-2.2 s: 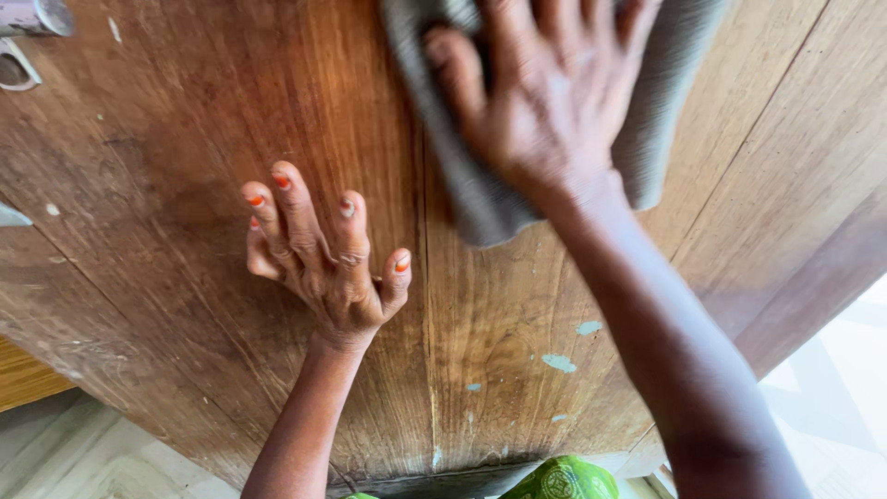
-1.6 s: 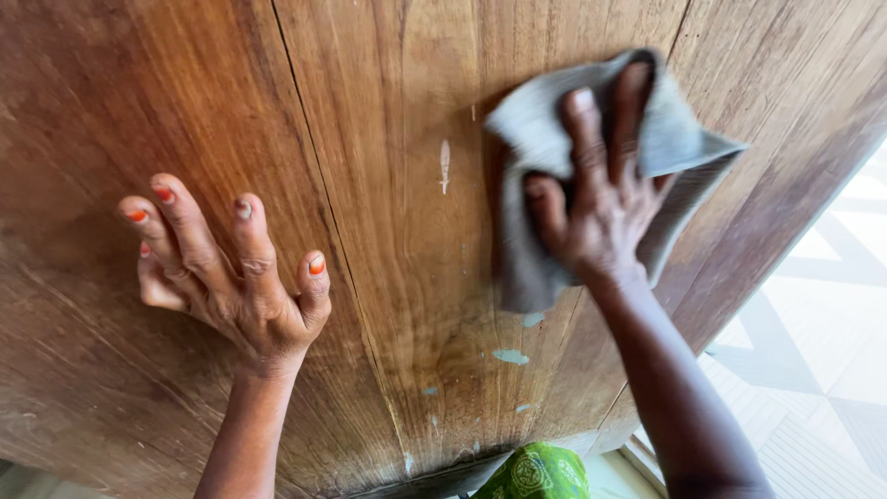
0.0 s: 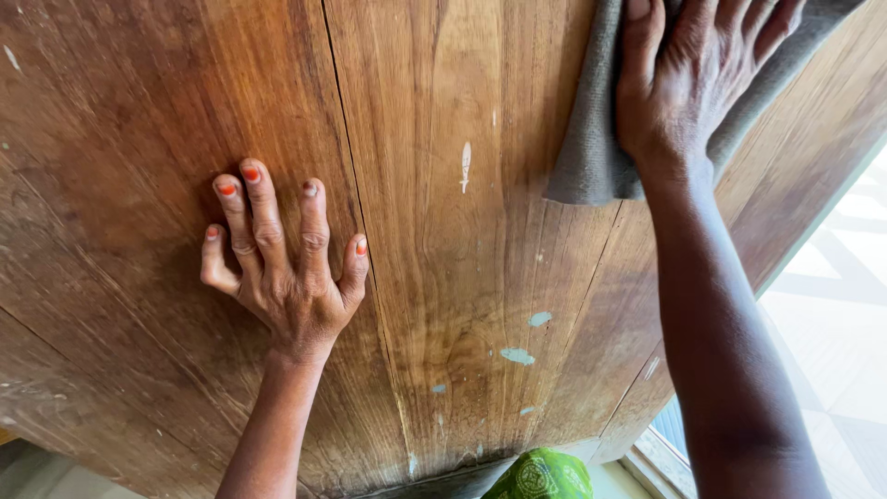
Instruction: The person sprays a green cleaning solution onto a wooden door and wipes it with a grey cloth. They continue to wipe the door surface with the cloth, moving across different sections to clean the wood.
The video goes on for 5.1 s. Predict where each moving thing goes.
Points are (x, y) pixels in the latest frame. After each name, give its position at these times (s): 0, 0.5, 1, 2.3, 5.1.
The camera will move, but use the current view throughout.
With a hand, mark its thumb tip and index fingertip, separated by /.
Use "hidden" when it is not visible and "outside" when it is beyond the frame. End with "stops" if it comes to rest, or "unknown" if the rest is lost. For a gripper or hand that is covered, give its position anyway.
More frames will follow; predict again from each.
grey cloth: (679, 76) (432, 95) hidden (533, 333) hidden
left hand: (352, 234)/(307, 177) (352, 240)/(307, 185) (356, 237)/(308, 182) (372, 262)/(329, 213) (373, 307)/(331, 270)
right hand: (640, 4)/outside (359, 113)/(353, 17) unknown

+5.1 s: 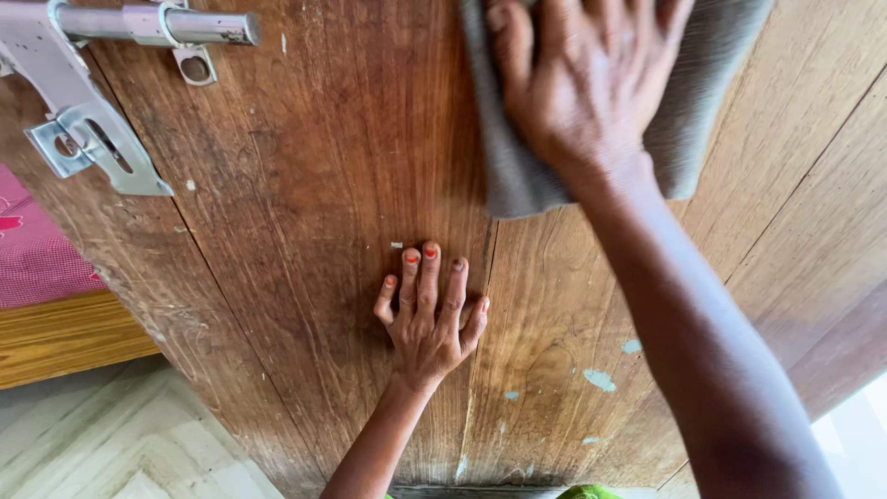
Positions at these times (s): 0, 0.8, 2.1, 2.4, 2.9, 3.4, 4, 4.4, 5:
grey cloth: hidden (414, 228) (475, 267) (508, 272) (509, 280) (506, 281) (551, 166) (693, 130) (763, 254)
left hand: (483, 301)/(457, 259) (482, 218)/(434, 143) (463, 219)/(431, 157) (464, 230)/(425, 178) (446, 245)/(423, 221) (448, 266)/(430, 235) (541, 197)/(471, 126) (723, 102)/(665, 13) (739, 276)/(743, 215)

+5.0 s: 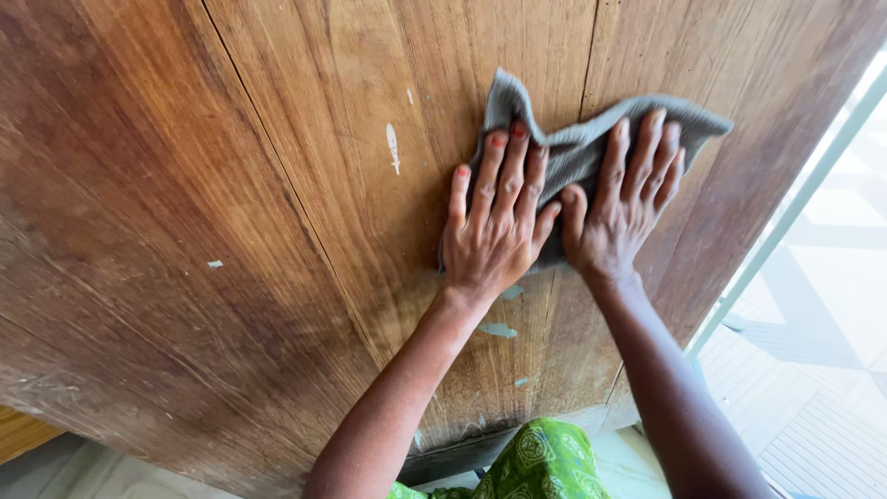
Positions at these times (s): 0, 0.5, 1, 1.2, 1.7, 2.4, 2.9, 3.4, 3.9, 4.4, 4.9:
grey cloth: (571, 173) (401, 295) (210, 176) (204, 129) (409, 154) (255, 337) (103, 246) (251, 74) (575, 111) (466, 271) (378, 63)
left hand: (557, 201)/(537, 142) (393, 314)/(356, 290) (206, 207)/(100, 167) (203, 141)/(64, 90) (401, 191)/(340, 130) (262, 356)/(213, 333) (100, 275)/outside (253, 79)/(120, 3) (557, 158)/(523, 78) (462, 302)/(427, 254) (399, 120)/(297, 33)
right hand: (575, 181)/(627, 123) (399, 304)/(400, 264) (209, 195)/(159, 122) (212, 128)/(179, 33) (403, 174)/(422, 93) (254, 353)/(206, 323) (78, 279)/outside (270, 57)/outside (572, 120)/(630, 38) (463, 279)/(482, 233) (391, 77)/outside

